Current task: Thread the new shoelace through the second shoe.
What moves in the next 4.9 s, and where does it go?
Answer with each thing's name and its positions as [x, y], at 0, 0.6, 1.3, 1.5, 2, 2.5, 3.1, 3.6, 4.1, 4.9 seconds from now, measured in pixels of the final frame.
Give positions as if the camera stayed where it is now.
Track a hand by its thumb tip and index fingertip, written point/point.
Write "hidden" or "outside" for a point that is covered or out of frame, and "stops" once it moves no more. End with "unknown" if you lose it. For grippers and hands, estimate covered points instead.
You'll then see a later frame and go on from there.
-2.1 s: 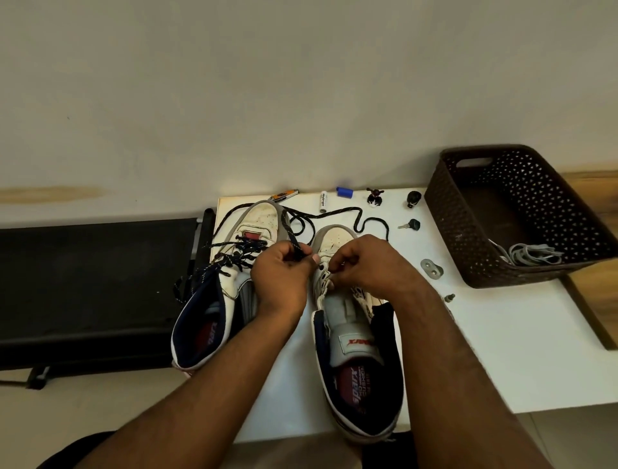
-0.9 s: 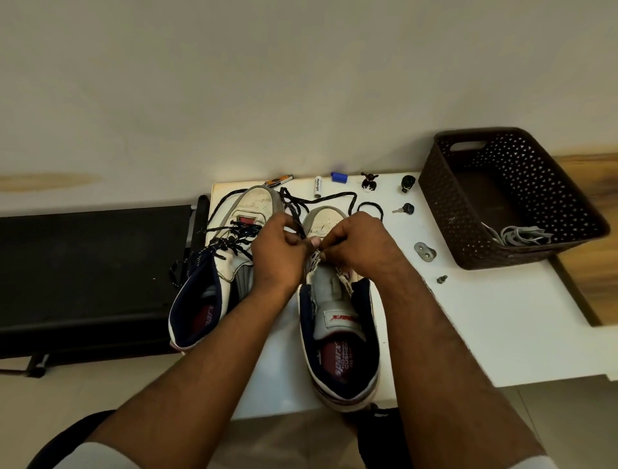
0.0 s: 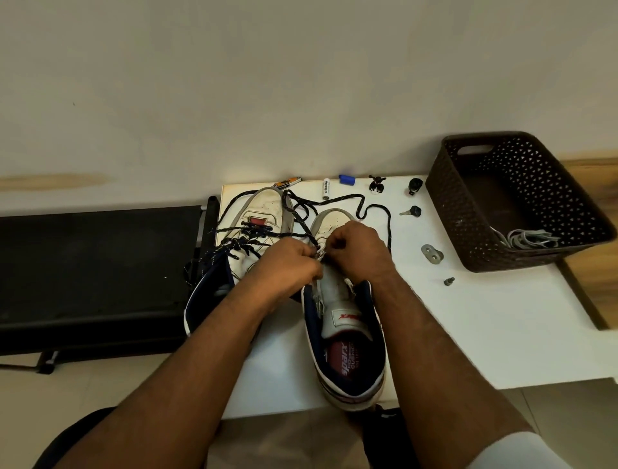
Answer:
white and navy sneaker being laced: [343, 309] [335, 310] [329, 295] [333, 292] [332, 297] [329, 294] [329, 292] [331, 292] [336, 310] [338, 314]
loose black shoelace: [303, 211] [309, 213] [321, 273] [372, 213] [364, 211] [353, 205] [351, 204] [345, 211] [357, 215] [366, 261]
left hand: [317, 273]/[327, 263] [302, 247]/[301, 260] [303, 237]/[304, 237] [305, 238]/[311, 227] [318, 242]/[331, 231] [328, 245]/[337, 230] [343, 239]/[340, 229] [327, 237]/[333, 226] [329, 246]/[338, 252] [273, 397]/[314, 406]
right hand: [329, 251]/[324, 254] [335, 275]/[328, 273] [333, 316]/[343, 319] [388, 256]/[401, 261] [367, 252]/[368, 254] [353, 228]/[354, 228] [348, 227]/[349, 222] [336, 233]/[337, 234] [361, 250]/[348, 251] [354, 266]/[360, 257]

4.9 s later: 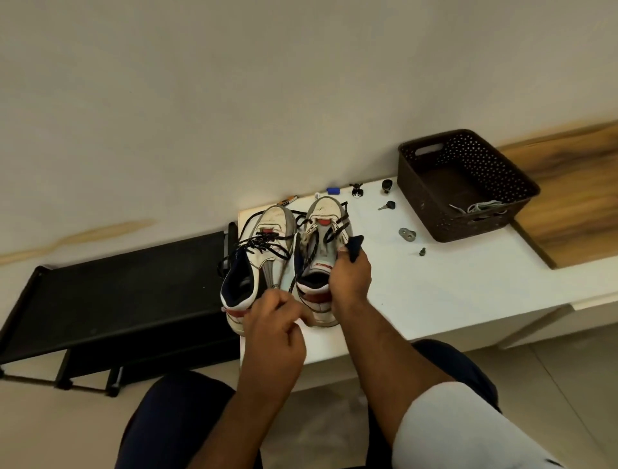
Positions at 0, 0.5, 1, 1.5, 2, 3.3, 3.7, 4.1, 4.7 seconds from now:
loose black shoelace: [333, 227] [324, 232] [320, 220] [313, 214] [312, 190] [311, 179] [309, 176] [315, 175] [329, 175]
left hand: [288, 324]/[313, 322] [293, 288]/[287, 259] [316, 243]/[317, 234] [306, 228]/[298, 225] [293, 165]/[290, 152] [304, 123]/[307, 119] [307, 121]/[307, 117] [311, 181]/[320, 169] [332, 195]/[340, 196]
right hand: [340, 246]/[346, 241] [331, 217]/[338, 212] [325, 201]/[319, 199] [320, 191]/[315, 186] [302, 150]/[299, 143] [308, 141]/[308, 128] [305, 168]/[297, 163] [306, 165]/[301, 160] [319, 158]/[313, 151]

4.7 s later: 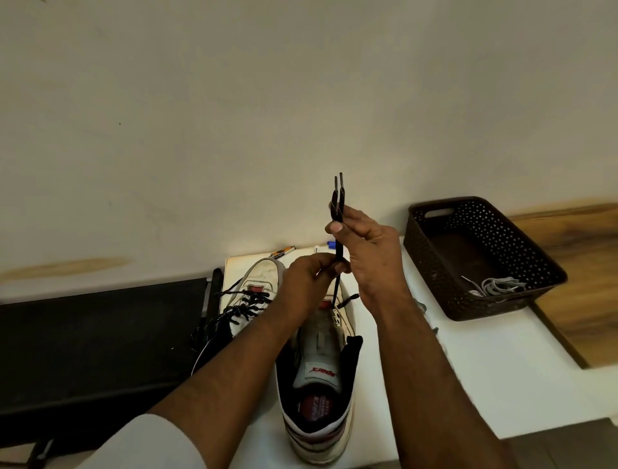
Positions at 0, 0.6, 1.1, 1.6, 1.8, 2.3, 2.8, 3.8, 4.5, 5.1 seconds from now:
white and navy sneaker being laced: [318, 366] [324, 369] [326, 367] [318, 365] [316, 365] [315, 363] [317, 367] [350, 383] [357, 406] [348, 407]
loose black shoelace: [339, 242] [341, 246] [335, 242] [329, 254] [333, 257] [324, 253] [320, 276] [334, 267] [347, 247] [356, 223]
laced white and navy sneaker: [237, 314] [237, 314] [237, 314] [237, 314] [237, 314] [237, 314] [237, 314] [237, 314] [237, 314] [244, 344]
left hand: [339, 262]/[348, 264] [345, 284]/[337, 285] [334, 278]/[334, 284] [322, 261]/[337, 228] [324, 258]/[346, 226] [315, 258]/[329, 217] [334, 314]/[324, 292] [302, 290]/[318, 284] [361, 310]/[343, 324] [367, 326]/[357, 332]
right hand: [331, 224]/[325, 216] [337, 217]/[333, 209] [333, 221]/[327, 215] [320, 285]/[308, 289] [315, 282]/[305, 291] [311, 276]/[299, 289] [321, 271]/[308, 282] [346, 241]/[332, 252] [357, 207]/[338, 205] [370, 166]/[349, 159]

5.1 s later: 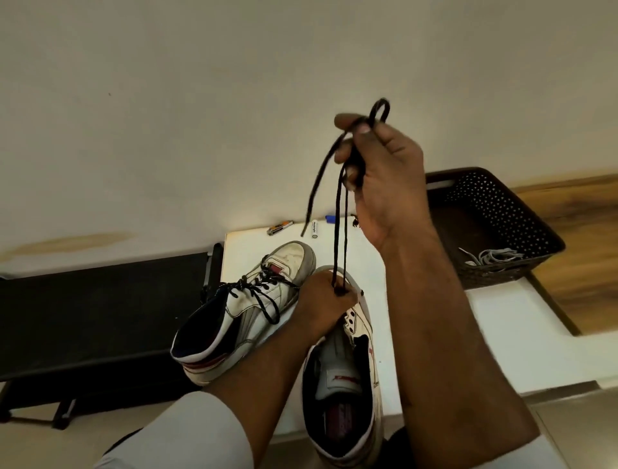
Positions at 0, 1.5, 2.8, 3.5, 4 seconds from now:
white and navy sneaker being laced: [341, 369] [332, 356] [346, 362] [347, 351] [345, 357]
loose black shoelace: [344, 189] [344, 233] [350, 182] [351, 71] [352, 140]
left hand: [361, 295]/[351, 300] [328, 249]/[341, 216] [358, 289]/[360, 285] [371, 295]/[348, 265] [355, 167]/[371, 184]
right hand: [357, 130]/[336, 122] [360, 205]/[344, 205] [359, 116]/[333, 122] outside [335, 4]/[316, 11]

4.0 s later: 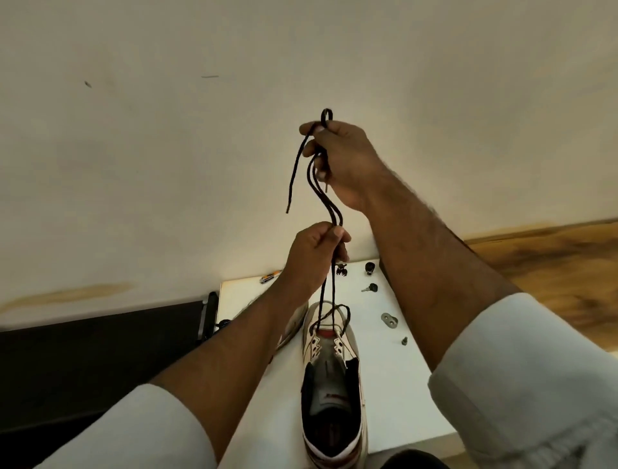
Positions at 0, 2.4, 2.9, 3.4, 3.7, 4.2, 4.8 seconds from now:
loose black shoelace: [331, 211] [311, 286] [326, 294] [319, 305] [325, 300] [343, 206] [336, 34]
right hand: [317, 127]/[304, 128] [323, 216]/[310, 231] [326, 234]/[308, 249] [307, 323]/[295, 328] [323, 282]/[309, 278] [319, 62]/[319, 71] outside

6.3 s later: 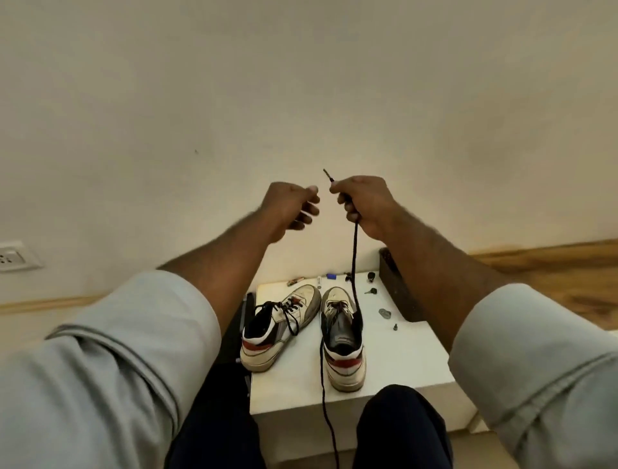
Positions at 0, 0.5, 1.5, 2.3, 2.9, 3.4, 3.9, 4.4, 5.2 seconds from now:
loose black shoelace: [353, 280] [334, 318] [337, 329] [333, 325] [332, 325] [331, 322] [334, 303] [327, 295] [315, 289]
left hand: [314, 187]/[316, 204] [334, 305]/[327, 311] [325, 305]/[326, 312] [322, 303]/[326, 307] [322, 300]/[327, 301] [321, 300]/[325, 301] [314, 283]/[316, 284] [300, 260]/[306, 263] [265, 254]/[265, 253]
right hand: [333, 192]/[334, 195] [342, 294]/[339, 292] [336, 305]/[334, 304] [334, 303]/[332, 304] [333, 306]/[331, 306] [329, 303]/[329, 305] [342, 291]/[339, 287] [344, 303]/[336, 293] [346, 303]/[337, 295]

